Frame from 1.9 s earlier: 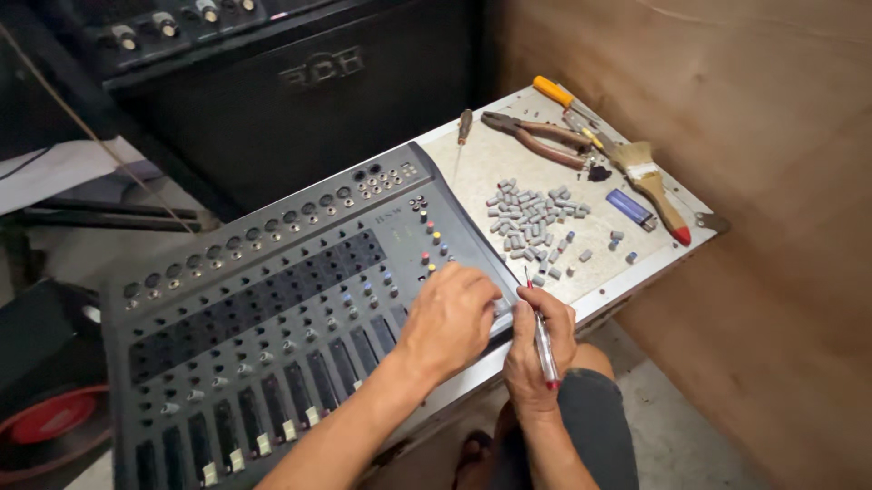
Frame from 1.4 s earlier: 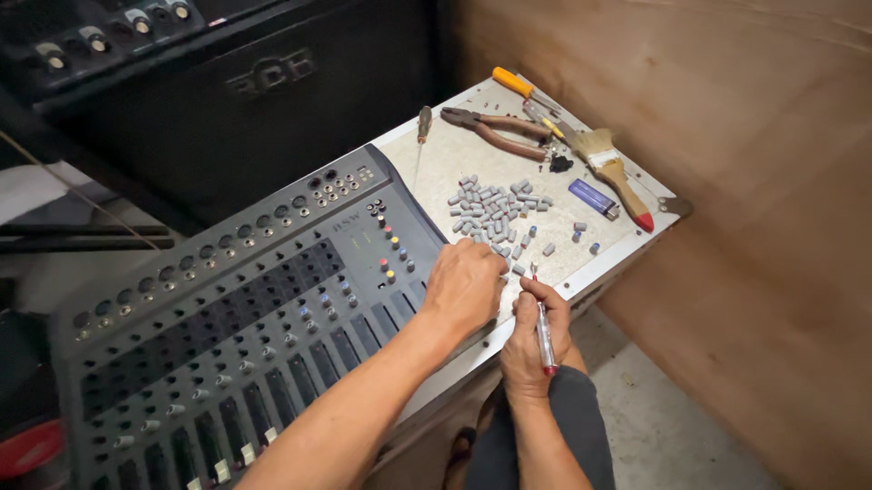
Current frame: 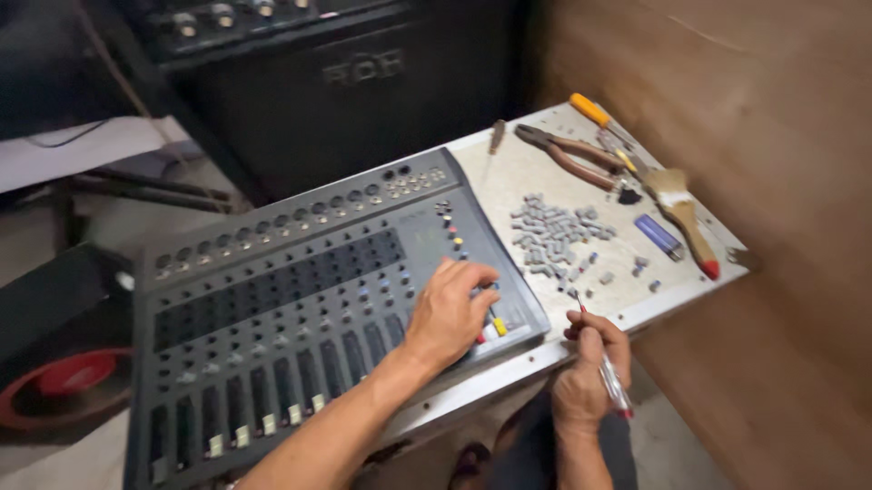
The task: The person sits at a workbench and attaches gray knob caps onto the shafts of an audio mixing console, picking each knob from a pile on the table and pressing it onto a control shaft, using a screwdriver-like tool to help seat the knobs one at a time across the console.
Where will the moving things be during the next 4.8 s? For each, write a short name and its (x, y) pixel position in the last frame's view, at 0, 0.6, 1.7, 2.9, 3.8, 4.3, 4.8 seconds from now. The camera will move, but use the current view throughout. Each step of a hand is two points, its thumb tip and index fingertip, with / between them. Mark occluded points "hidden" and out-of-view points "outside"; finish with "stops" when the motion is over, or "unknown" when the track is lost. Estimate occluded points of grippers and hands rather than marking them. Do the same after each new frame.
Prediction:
clear tester screwdriver with red ends: (605, 365) (464, 319) (475, 311) stops
gray knob cap with blue insert: (486, 287) (409, 279) (395, 284) stops
left hand: (495, 296)/(491, 281) (406, 292)/(398, 281) (399, 292)/(391, 282) (387, 290)/(387, 277) (398, 293)/(385, 285) (401, 296)/(385, 281) (391, 291)/(386, 272)
right hand: (590, 329)/(585, 317) (435, 302)/(435, 289) (445, 296)/(444, 289) (461, 290)/(450, 291) stops

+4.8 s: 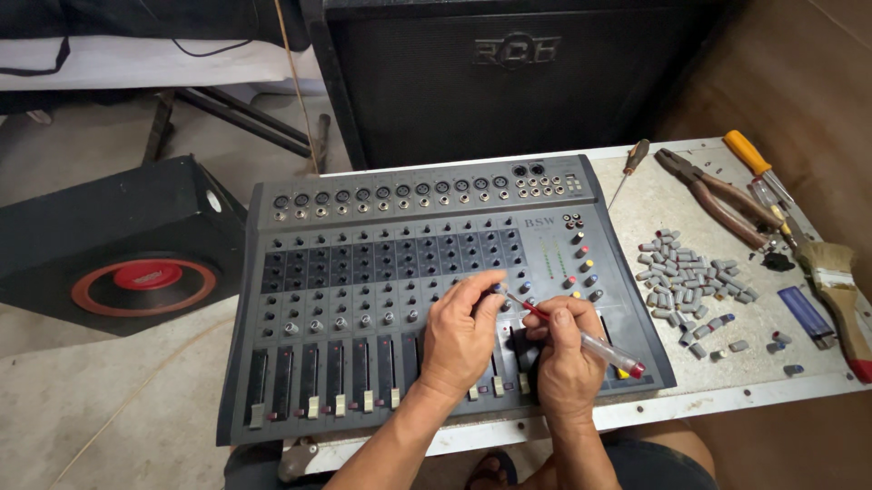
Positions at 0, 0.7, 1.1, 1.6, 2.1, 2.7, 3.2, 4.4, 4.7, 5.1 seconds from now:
clear tester screwdriver with red ends: (580, 338) (568, 333) (560, 331) (559, 330) (559, 325) (556, 330) (557, 330) (547, 335) stops
gray knob cap with blue insert: (501, 286) (507, 293) (518, 297) (519, 300) (518, 299) (515, 301) (515, 298) (518, 305) stops
left hand: (499, 296)/(499, 275) (507, 296)/(498, 286) (512, 301)/(505, 296) (512, 306)/(506, 299) (512, 310)/(512, 294) (512, 311)/(511, 296) (510, 310)/(508, 290) (505, 300)/(506, 296) (506, 303)/(510, 299) (507, 303)/(511, 308)
right hand: (563, 311)/(547, 308) (538, 306)/(536, 296) (524, 313)/(534, 298) (528, 309)/(533, 297) (532, 303)/(534, 295) (529, 305)/(530, 298) (527, 307)/(528, 298) (516, 312)/(519, 298) (513, 314)/(519, 301) (514, 315)/(522, 306)

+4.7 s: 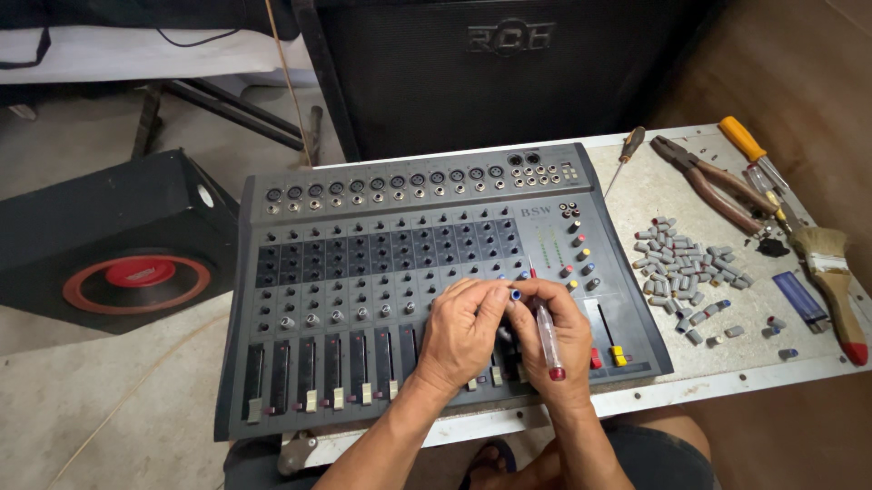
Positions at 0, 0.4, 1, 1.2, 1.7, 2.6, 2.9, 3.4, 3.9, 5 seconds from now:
clear tester screwdriver with red ends: (544, 324) (545, 323) (544, 323) (542, 323) (541, 324) (541, 327) (579, 331) (579, 329) (574, 327) (570, 330)
gray knob cap with blue insert: (515, 294) (516, 294) (515, 293) (512, 293) (511, 294) (503, 293) (496, 281) stops
left hand: (502, 290)/(507, 287) (503, 291)/(508, 296) (503, 290)/(507, 300) (503, 290)/(503, 304) (498, 297)/(503, 298) (493, 286)/(495, 291) (484, 281)/(492, 278) (488, 283)/(497, 276) (497, 290)/(499, 278) (496, 287)/(495, 275)
right hand: (509, 302)/(516, 289) (510, 303)/(519, 294) (507, 301)/(514, 292) (507, 304)/(512, 293) (507, 303)/(513, 291) (512, 306)/(515, 287) (556, 305)/(544, 295) (550, 304)/(541, 299) (550, 303)/(538, 301) (538, 307)/(531, 299)

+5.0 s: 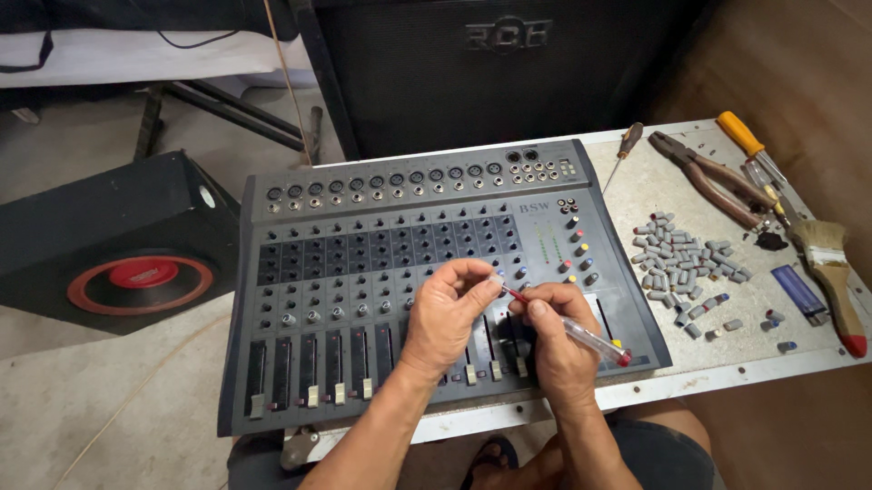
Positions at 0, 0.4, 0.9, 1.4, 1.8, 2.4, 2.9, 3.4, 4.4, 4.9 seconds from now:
clear tester screwdriver with red ends: (570, 327) (572, 321) (578, 324) (575, 324) (578, 326) (553, 321) (536, 323) (537, 324) (536, 321) (561, 321)
gray knob cap with blue insert: (496, 279) (501, 286) (493, 275) (497, 283) (500, 285) (438, 268) hidden hidden hidden hidden
left hand: (496, 284)/(494, 273) (496, 288)/(497, 282) (480, 283)/(481, 266) (490, 289)/(495, 273) (497, 292)/(497, 281) (435, 274)/(435, 261) (449, 280)/(451, 271) (458, 273)/(455, 269) stops
right hand: (537, 304)/(530, 296) (545, 299)/(534, 298) (560, 302)/(545, 296) (547, 301)/(534, 295) (550, 300)/(537, 297) (523, 304)/(515, 291) (500, 300)/(496, 288) (501, 301)/(497, 288) (503, 300)/(499, 289) (532, 292)/(525, 279)

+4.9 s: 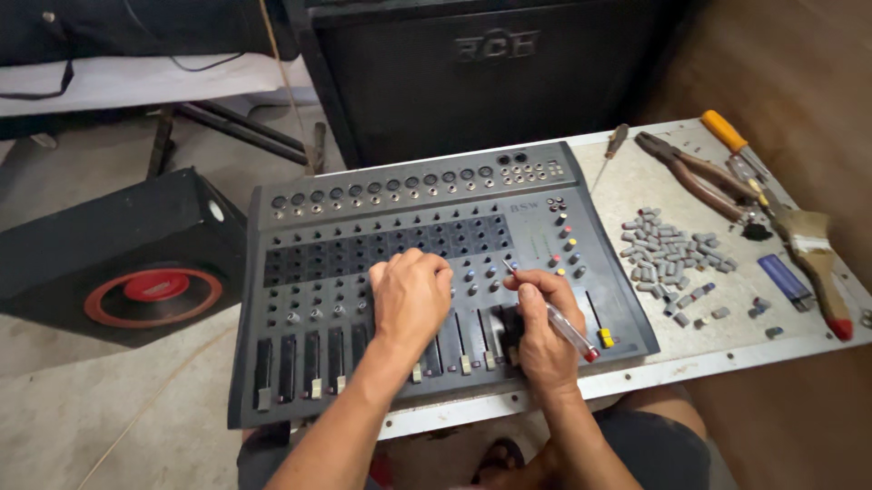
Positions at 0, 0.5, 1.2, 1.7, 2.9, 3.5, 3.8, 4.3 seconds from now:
clear tester screwdriver with red ends: (555, 314) (636, 345) (716, 321) (691, 310) (452, 328) (455, 348) (478, 352) (481, 354)
gray knob cap with blue insert: (707, 287) (707, 287) (707, 287) hidden (414, 304) (413, 323) (401, 320) (391, 318)
left hand: (450, 271)/(447, 273) (574, 309)/(568, 304) (662, 334)/(668, 311) (660, 339)/(661, 317) (412, 317)/(408, 292) (410, 335)/(406, 304) (406, 331)/(400, 306) (400, 326)/(390, 307)
right hand: (526, 288)/(518, 276) (615, 300)/(612, 288) (702, 305)/(720, 293) (691, 301)/(692, 288) (430, 310)/(433, 296) (422, 330)/(432, 322) (443, 319)/(442, 308) (442, 328)/(451, 318)

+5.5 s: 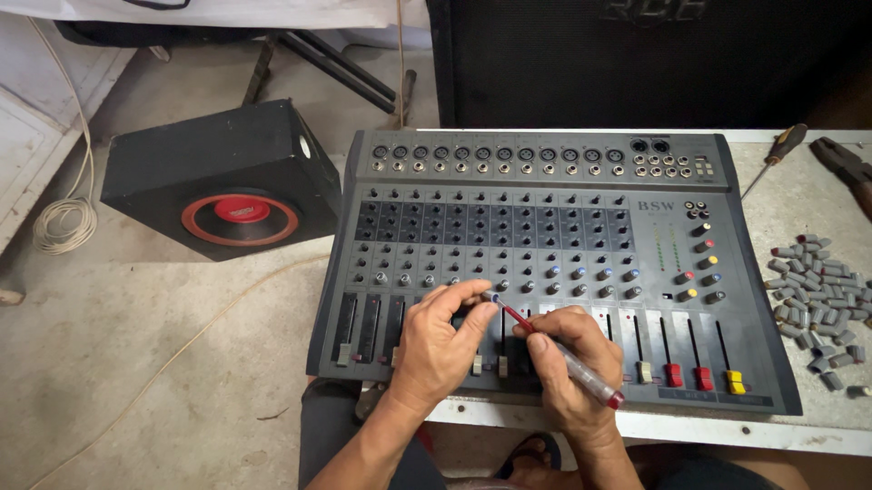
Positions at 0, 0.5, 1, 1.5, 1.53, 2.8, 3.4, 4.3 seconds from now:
gray knob cap with blue insert: (490, 295) (493, 301) (494, 309) (489, 307) (489, 307) (489, 314) (491, 316) (488, 299)
left hand: (491, 306)/(484, 282) (492, 311)/(489, 289) (493, 317)/(497, 298) (494, 315)/(486, 301) (494, 315)/(486, 302) (493, 319)/(483, 308) (492, 324)/(489, 306) (491, 309)/(487, 288)
right hand: (536, 336)/(535, 324) (534, 329)/(534, 321) (533, 332)/(528, 326) (554, 336)/(551, 331) (554, 336)/(551, 331) (536, 334)/(532, 331) (526, 332)/(519, 326) (541, 329)/(535, 325)

